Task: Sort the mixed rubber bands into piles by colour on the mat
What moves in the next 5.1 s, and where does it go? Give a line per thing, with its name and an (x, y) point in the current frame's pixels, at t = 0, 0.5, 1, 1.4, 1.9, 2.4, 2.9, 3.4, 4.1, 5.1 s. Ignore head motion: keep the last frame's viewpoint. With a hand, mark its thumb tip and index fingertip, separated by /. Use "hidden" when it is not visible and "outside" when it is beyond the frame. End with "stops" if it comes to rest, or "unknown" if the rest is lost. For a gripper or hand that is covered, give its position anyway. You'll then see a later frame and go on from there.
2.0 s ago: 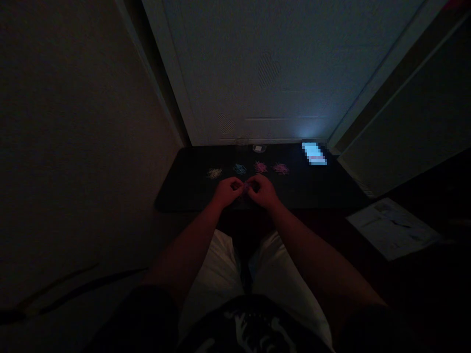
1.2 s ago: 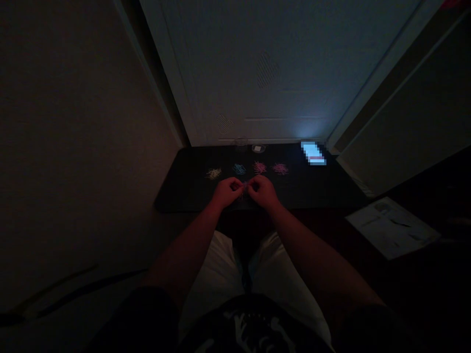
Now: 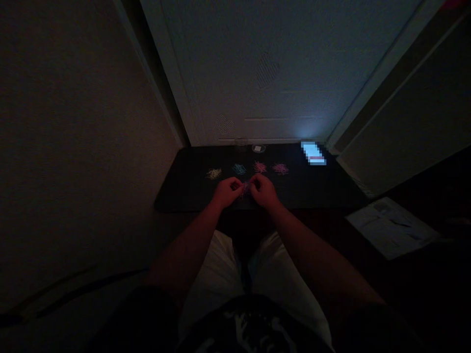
pink rubber band: (247, 184) (246, 183) (245, 183) (245, 183) (246, 183) (247, 183) (246, 183) (251, 180) (258, 174) hidden
right hand: (252, 185)/(250, 184) (249, 187)/(248, 187) (250, 185)/(248, 186) (250, 187)/(247, 185) (251, 185)/(249, 186) (254, 183)/(252, 183) (251, 185)/(249, 185) (254, 180)/(252, 181) (258, 178)/(256, 180) (244, 187)/(245, 184)

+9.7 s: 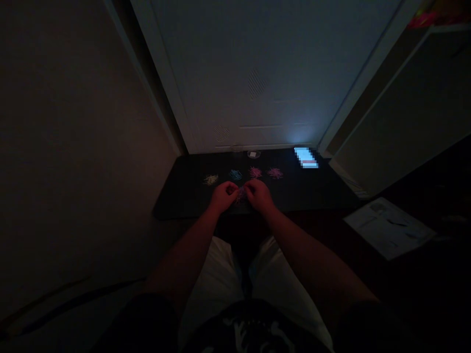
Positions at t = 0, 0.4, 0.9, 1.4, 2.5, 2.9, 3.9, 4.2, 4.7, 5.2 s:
yellow rubber band: (241, 188) (241, 188) (234, 185) (210, 179) hidden hidden hidden hidden hidden hidden
left hand: (239, 192)/(238, 190) (239, 192)/(239, 192) (234, 187)/(234, 187) (208, 180)/(209, 179) (233, 200)/(233, 200) (231, 189)/(231, 190) (242, 191)/(242, 190) stops
right hand: (247, 188)/(244, 189) (245, 190)/(243, 191) (249, 187)/(247, 188) (253, 186)/(251, 189) (258, 190)/(258, 195) (256, 190)/(255, 193) (246, 190)/(245, 193) stops

